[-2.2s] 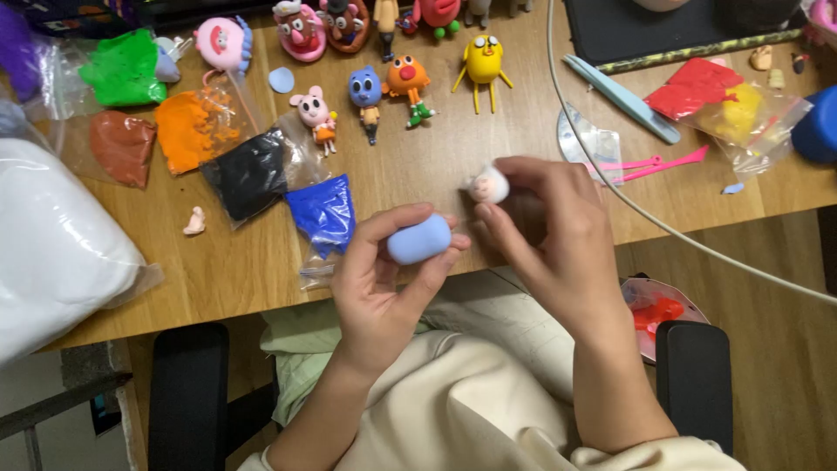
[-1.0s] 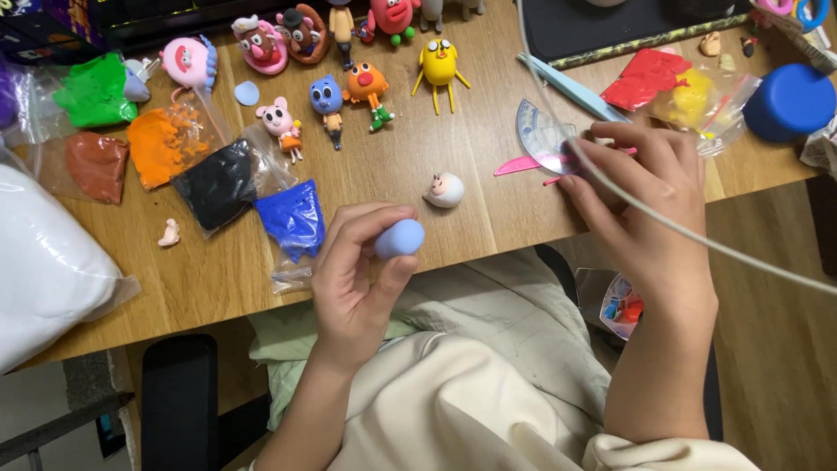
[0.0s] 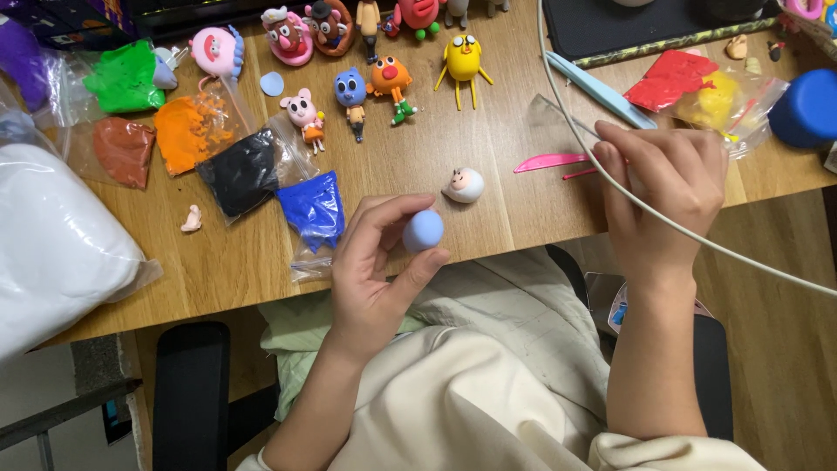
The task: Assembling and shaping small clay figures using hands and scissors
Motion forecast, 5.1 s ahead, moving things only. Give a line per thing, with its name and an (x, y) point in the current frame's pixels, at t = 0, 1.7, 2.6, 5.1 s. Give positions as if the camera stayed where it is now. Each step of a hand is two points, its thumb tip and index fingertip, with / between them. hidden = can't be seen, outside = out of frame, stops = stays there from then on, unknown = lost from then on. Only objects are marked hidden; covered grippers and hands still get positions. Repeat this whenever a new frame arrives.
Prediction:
light blue clay cylinder: (422, 230) (418, 239) (423, 237) (459, 261)
left hand: (438, 250)/(427, 204) (443, 256)/(425, 214) (448, 251)/(436, 213) (489, 280)/(456, 229)
right hand: (604, 139)/(600, 130) (688, 205)/(683, 200) (625, 170)/(622, 153) unknown

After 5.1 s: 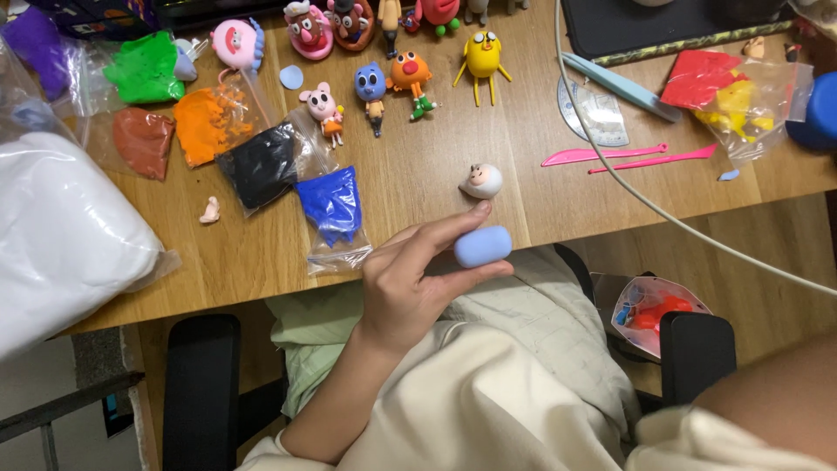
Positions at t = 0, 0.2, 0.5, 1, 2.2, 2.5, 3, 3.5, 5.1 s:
light blue clay cylinder: (483, 246) (476, 246) (453, 232) (417, 239) (447, 252) (396, 229) (412, 193) (394, 174) (394, 174)
pink and blue scissors: hidden (803, 255) (639, 294) (545, 295) (507, 275) (511, 300) (575, 321) (540, 337) (544, 325)
left hand: (508, 267)/(478, 215) (503, 269)/(473, 220) (472, 255)/(454, 206) (384, 230)/(456, 237) (446, 284)/(451, 230) (388, 252)/(408, 218) (427, 203)/(405, 180) (468, 300)/(451, 228) unknown

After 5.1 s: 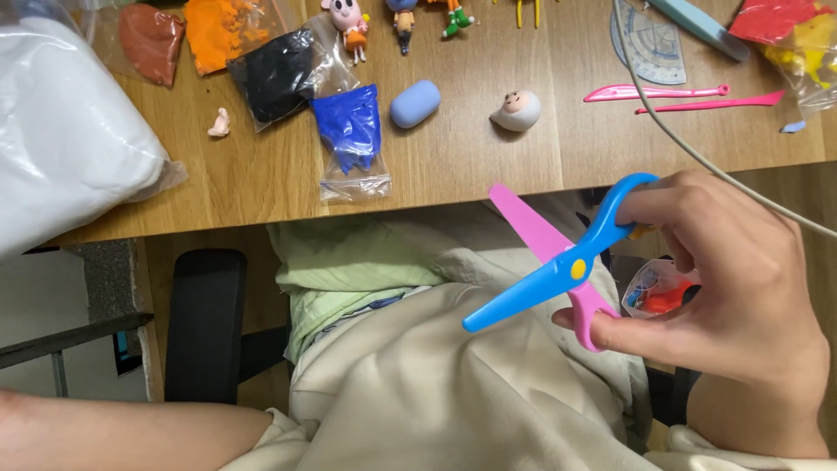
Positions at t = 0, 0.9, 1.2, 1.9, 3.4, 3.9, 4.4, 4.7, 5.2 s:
pink and blue scissors: (577, 268) (425, 275) (394, 273) (319, 262) (286, 266) (293, 268) (288, 271) (290, 271) (303, 270)
right hand: (580, 291)/(619, 228) (433, 293)/(493, 212) (400, 298)/(463, 204) (340, 299)/(396, 197) (315, 299)/(345, 200) (311, 293)/(348, 196) (308, 293)/(349, 199) (310, 295)/(350, 197) (314, 287)/(365, 198)

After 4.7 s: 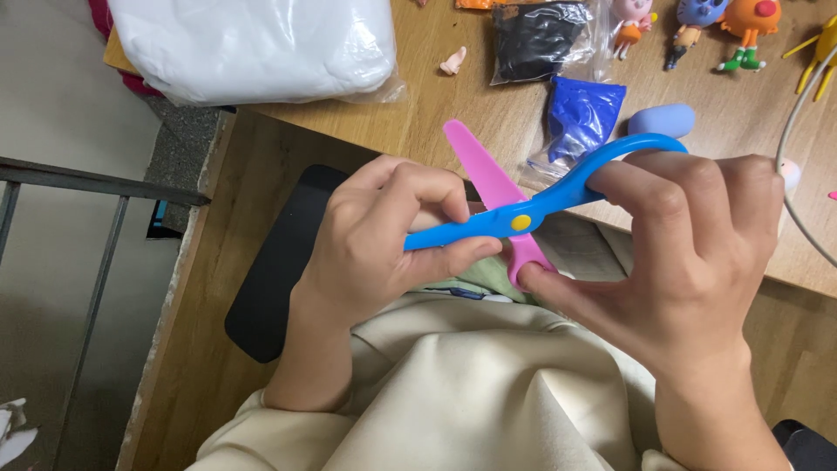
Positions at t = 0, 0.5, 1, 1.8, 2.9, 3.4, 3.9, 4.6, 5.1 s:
pink and blue scissors: (521, 222) (535, 227) (552, 238) (573, 244) (569, 347) (586, 316) (560, 311) (559, 309) (571, 262)
left hand: (492, 245)/(456, 212) (509, 255)/(457, 219) (525, 257)/(496, 224) (516, 286)/(454, 252) (554, 300)/(567, 248) (478, 280)/(527, 274) (529, 286)/(525, 273) (524, 284)/(515, 265) (572, 239)/(563, 236)
right hand: (510, 253)/(611, 178) (520, 247)/(629, 185) (540, 250)/(658, 205) (541, 238)/(671, 209) (664, 320)/(504, 355) (702, 324)/(531, 367) (674, 316)/(523, 351) (661, 315)/(511, 346) (625, 288)/(539, 305)

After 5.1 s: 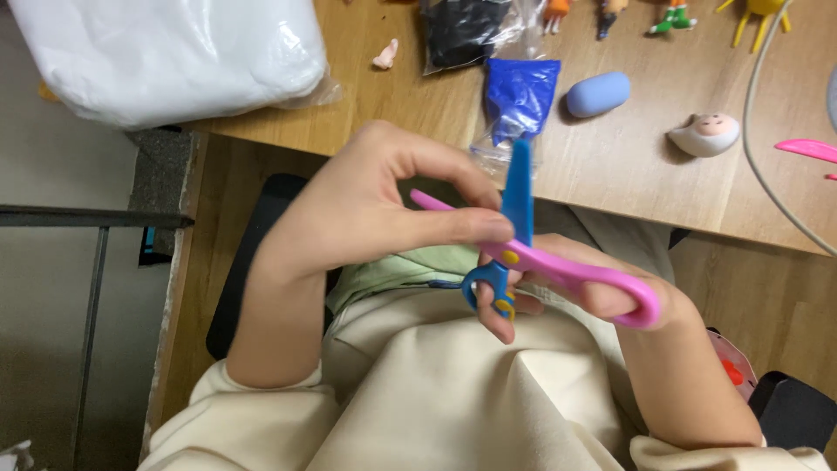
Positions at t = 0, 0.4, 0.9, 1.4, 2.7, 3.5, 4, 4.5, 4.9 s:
light blue clay cylinder: (598, 94) (598, 94) (598, 94) (598, 94) (625, 150) (630, 156) (623, 155) (619, 155) (699, 155)
pink and blue scissors: (511, 255) (605, 226) (647, 287) (815, 363) (659, 214) (661, 214) (660, 213) (667, 209) (816, 216)
left hand: (506, 232)/(501, 229) (16, 60)/(98, 8) (658, 288)/(619, 270) (671, 11)/(610, 92) (643, 185)/(628, 89) (653, 187)/(638, 104) (645, 181)/(634, 101) (643, 179)/(623, 93) (734, 184)/(736, 85)
right hand: (557, 277)/(493, 300) (728, 266)/(553, 252) (741, 352)/(574, 304) outside/(756, 383) (614, 278)/(693, 214) (621, 273)/(695, 219) (633, 273)/(697, 235) (652, 269)/(704, 247) (777, 273)/(806, 256)

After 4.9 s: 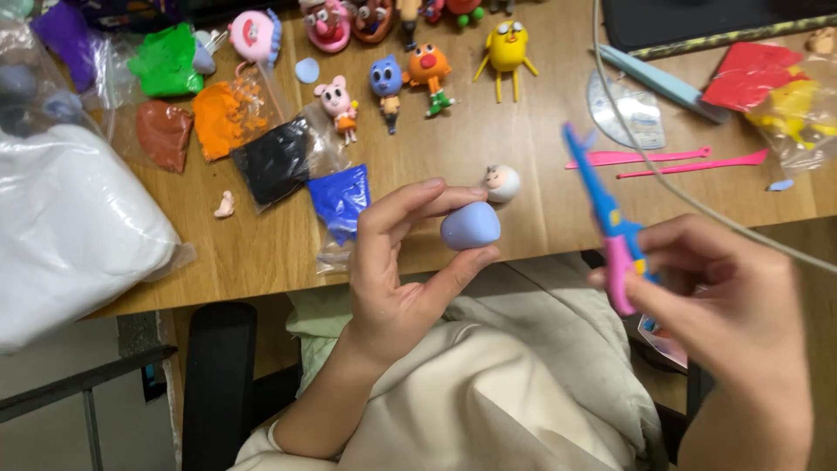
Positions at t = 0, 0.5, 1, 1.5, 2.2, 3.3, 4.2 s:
light blue clay cylinder: (471, 226) (536, 228) (487, 227) (502, 252) (516, 241) (467, 237) (472, 248)
pink and blue scissors: (613, 222) (702, 156) (629, 259) (561, 279) (591, 260) (631, 117) (637, 122)
small light blue clay offcut: (588, 137) (588, 121) (587, 105) (587, 105) (587, 105) hidden hidden
left hand: (491, 252)/(437, 194) (556, 248)/(515, 187) (507, 241)/(457, 197) (517, 277)/(473, 231) (536, 269)/(480, 223) (489, 259)/(433, 210) (494, 279)/(412, 221)
right hand: (603, 280)/(620, 257) (718, 197)/(735, 180) (617, 308)/(628, 280) (547, 346)/(579, 296) (589, 307)/(607, 294) (687, 147)/(699, 125) (525, 347)/(563, 223)

